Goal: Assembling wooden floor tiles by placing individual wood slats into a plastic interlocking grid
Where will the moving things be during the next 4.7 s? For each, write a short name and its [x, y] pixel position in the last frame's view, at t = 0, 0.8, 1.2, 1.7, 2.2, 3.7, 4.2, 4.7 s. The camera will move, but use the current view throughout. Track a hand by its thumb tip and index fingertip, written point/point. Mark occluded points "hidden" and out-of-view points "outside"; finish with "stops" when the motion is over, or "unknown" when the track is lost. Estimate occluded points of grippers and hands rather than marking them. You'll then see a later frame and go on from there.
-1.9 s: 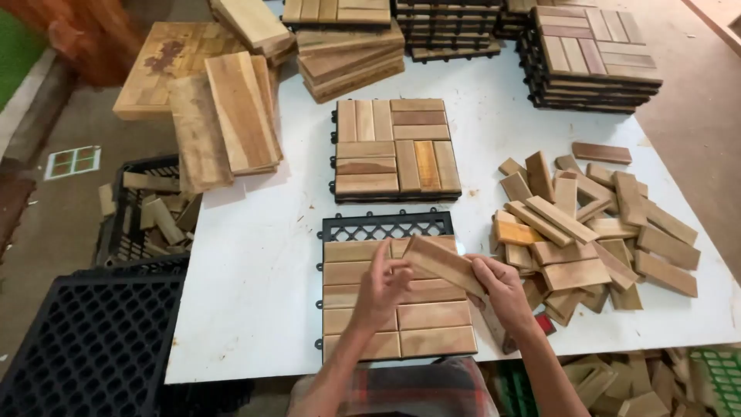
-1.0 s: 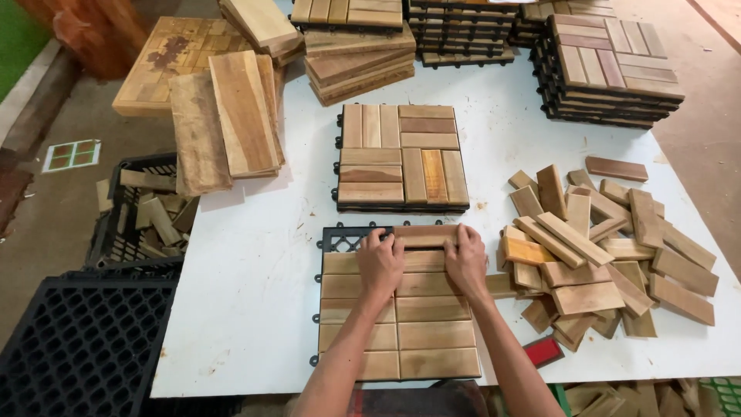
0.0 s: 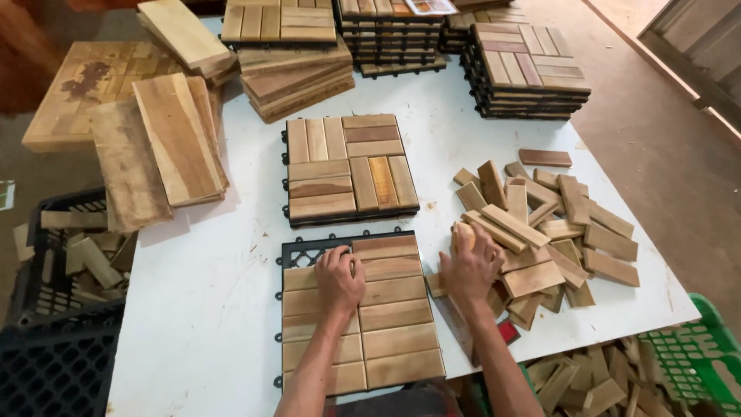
orange wood slat: [465, 235] [360, 259] [335, 249] [324, 250] [317, 253] stops
left hand: [358, 262]/[355, 259] [326, 254]/[339, 263] [306, 259]/[295, 244] [318, 261]/[304, 241] [331, 260]/[332, 245] [345, 255]/[335, 241] stops
right hand: [444, 254]/[459, 226] [374, 280]/[378, 246] [356, 262]/[361, 230] [339, 265]/[337, 234] [352, 250]/[350, 239] stops

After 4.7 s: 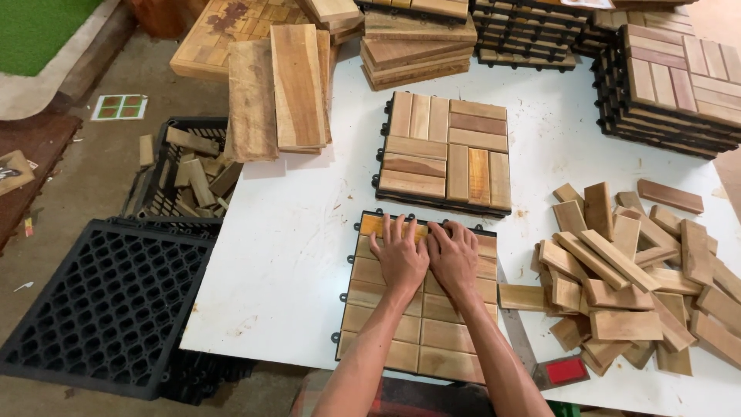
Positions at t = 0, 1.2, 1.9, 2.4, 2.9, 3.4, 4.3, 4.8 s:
left hand: [422, 239]/[415, 223] [421, 239]/[415, 223] [421, 239]/[416, 223] [425, 236]/[417, 222] [417, 241]/[408, 223] [394, 261]/[384, 235] [382, 396]/[344, 327] [363, 369]/[336, 321]
right hand: [430, 237]/[430, 226] [431, 236]/[431, 225] [431, 237]/[430, 226] [432, 236]/[431, 226] [442, 247]/[448, 226] [445, 256]/[453, 234] [441, 381]/[467, 312] [450, 385]/[465, 319]

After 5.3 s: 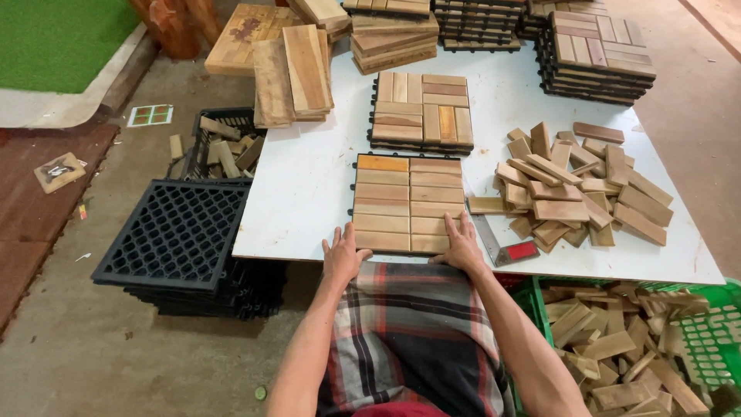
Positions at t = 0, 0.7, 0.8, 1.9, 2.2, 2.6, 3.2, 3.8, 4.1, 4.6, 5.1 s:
black plastic grid tile with wood slats: [410, 202] [410, 203] [409, 203] [390, 201] [385, 206] [383, 204] [397, 206] [400, 196] stops
brown wood slat: [435, 166] [435, 166] [435, 166] [435, 180] [429, 179] [435, 197] [448, 219] [445, 225] [442, 227] [425, 224] [412, 212]
orange wood slat: [383, 163] [383, 163] [383, 163] [386, 158] [386, 160] [403, 165] [427, 172] [446, 177] [447, 181] stops
tan wood slat: [437, 180] [437, 180] [437, 180] [427, 194] [422, 194] [423, 208] [430, 223] [426, 222] [422, 224] [406, 214] [402, 218]
light wood slat: [438, 195] [438, 195] [438, 195] [419, 207] [415, 208] [408, 220] [411, 228] [406, 220] [404, 213] [387, 206] [387, 206]
left hand: [371, 251]/[350, 225] [373, 234]/[356, 239] [372, 233]/[356, 239] [343, 236]/[331, 214] [359, 236]/[340, 212] [366, 232]/[341, 197] [388, 274]/[377, 212] [384, 258]/[386, 215] [409, 262]/[406, 229] [402, 248]/[401, 230] [388, 230]/[394, 214]
right hand: [430, 264]/[445, 213] [433, 260]/[451, 216] [433, 260]/[451, 215] [434, 210]/[453, 197] [431, 188]/[455, 171] [431, 214]/[457, 205] [452, 258]/[464, 226] [441, 249]/[460, 228] [428, 245]/[452, 239] [409, 240]/[430, 235] [400, 226]/[420, 216]

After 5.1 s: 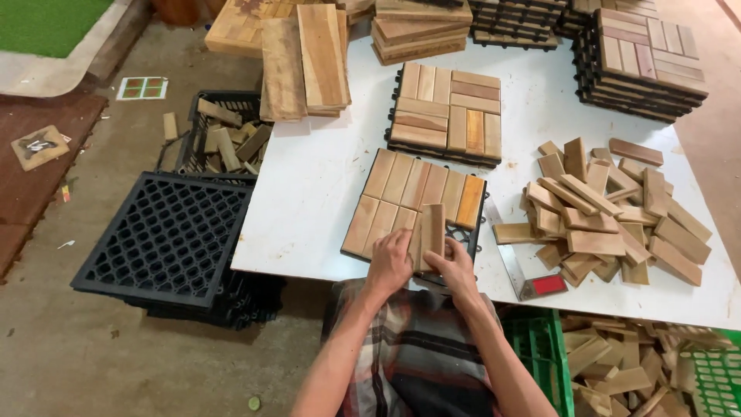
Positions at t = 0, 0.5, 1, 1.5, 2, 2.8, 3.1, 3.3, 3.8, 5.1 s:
brown wood slat: [433, 234] [419, 232] [440, 247] [453, 242] [448, 241] [442, 231] [438, 229] [437, 229] [445, 233] [405, 249]
orange wood slat: [470, 200] [470, 200] [470, 200] [470, 200] [470, 200] [470, 200] [470, 200] [470, 200] [470, 200] [450, 258]
tan wood slat: [421, 240] [427, 230] [435, 253] [448, 250] [435, 252] [437, 249] [437, 249] [437, 249] [437, 249] [384, 242]
light wood slat: [404, 224] [402, 229] [432, 272] [437, 270] [438, 271] [439, 271] [439, 271] [439, 271] [439, 271] [360, 244]
left hand: [406, 254]/[414, 235] [396, 254]/[403, 228] [443, 264]/[446, 271] [396, 241]/[401, 244] [407, 255]/[409, 247] [405, 252]/[408, 246] [406, 253]/[408, 246] [406, 252]/[409, 247] [371, 240]/[339, 231] [407, 292]/[385, 224]
right hand: [421, 252]/[442, 239] [410, 254]/[436, 243] [439, 283]/[451, 258] [455, 275]/[460, 248] [452, 269]/[462, 237] [454, 251]/[456, 226] [450, 245]/[454, 224] [451, 245]/[454, 228] [459, 255]/[475, 251] [455, 281]/[481, 241]

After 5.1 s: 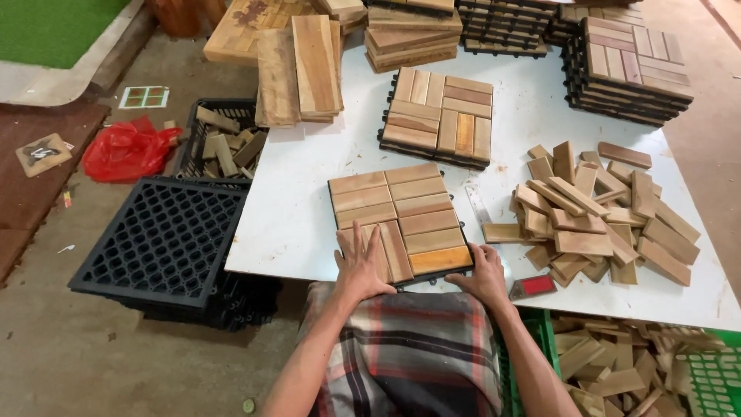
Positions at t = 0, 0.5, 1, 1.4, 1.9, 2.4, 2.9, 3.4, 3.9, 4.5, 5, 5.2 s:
black plastic grid tile with wood slats: [398, 222] [402, 211] [402, 202] stops
brown wood slat: [396, 251] [385, 229] [391, 212] stops
orange wood slat: [440, 259] [420, 258] [424, 250] [426, 249] [417, 247] stops
tan wood slat: [375, 244] [366, 223] [369, 215] stops
light wood slat: [351, 246] [348, 216] stops
left hand: [396, 292]/[374, 226] [357, 260]/[335, 221] [413, 261]/[398, 239] [409, 253]/[404, 236] [418, 259]/[400, 220] [425, 258]/[401, 219] stops
right hand: [444, 281]/[470, 242] [425, 287]/[454, 267] [437, 271]/[454, 251] [439, 267]/[457, 246] [417, 259]/[437, 228] [413, 250]/[430, 227] [429, 240]/[438, 227] [416, 230]/[442, 210] stops

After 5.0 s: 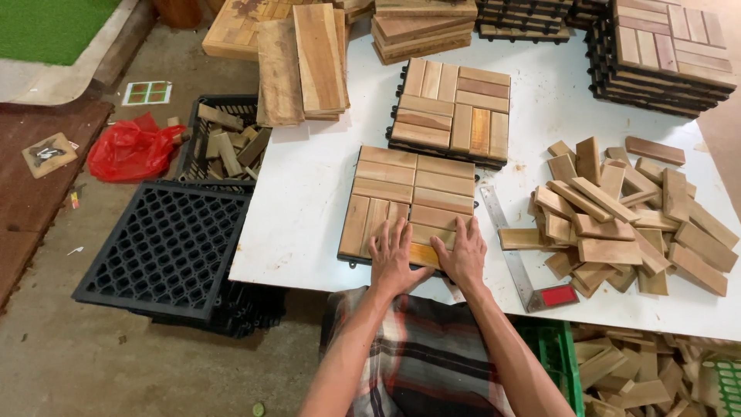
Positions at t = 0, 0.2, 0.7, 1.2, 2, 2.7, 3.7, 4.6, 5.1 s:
black plastic grid tile with wood slats: [411, 206] [411, 206] [411, 206] [411, 206] [411, 206] [410, 213] [410, 214] [410, 215] [402, 226]
brown wood slat: [399, 213] [399, 213] [399, 213] [399, 213] [399, 213] [399, 213] [393, 219] [387, 229] [371, 237]
orange wood slat: [426, 255] [427, 255] [429, 256] [431, 257] [429, 257] [431, 266] [429, 273] [431, 277] [383, 273]
tan wood slat: [376, 219] [376, 219] [376, 219] [376, 219] [376, 219] [376, 219] [368, 224] [368, 224] [356, 225]
light wood slat: [354, 225] [354, 225] [354, 225] [354, 225] [354, 225] [354, 225] [348, 219] [347, 219] [341, 213]
left hand: [437, 270]/[409, 226] [437, 270]/[410, 226] [420, 249]/[408, 249] [420, 255]/[411, 248] [420, 256]/[409, 234] [400, 254]/[410, 240] [429, 271]/[405, 235] [428, 305]/[437, 248] [430, 326]/[437, 260]
right hand: [430, 239]/[456, 217] [430, 239]/[456, 216] [441, 234]/[459, 216] [447, 233]/[462, 217] [439, 237]/[461, 218] [451, 238]/[471, 224] [450, 248]/[466, 233] [455, 248]/[476, 230] [459, 227]/[480, 212]

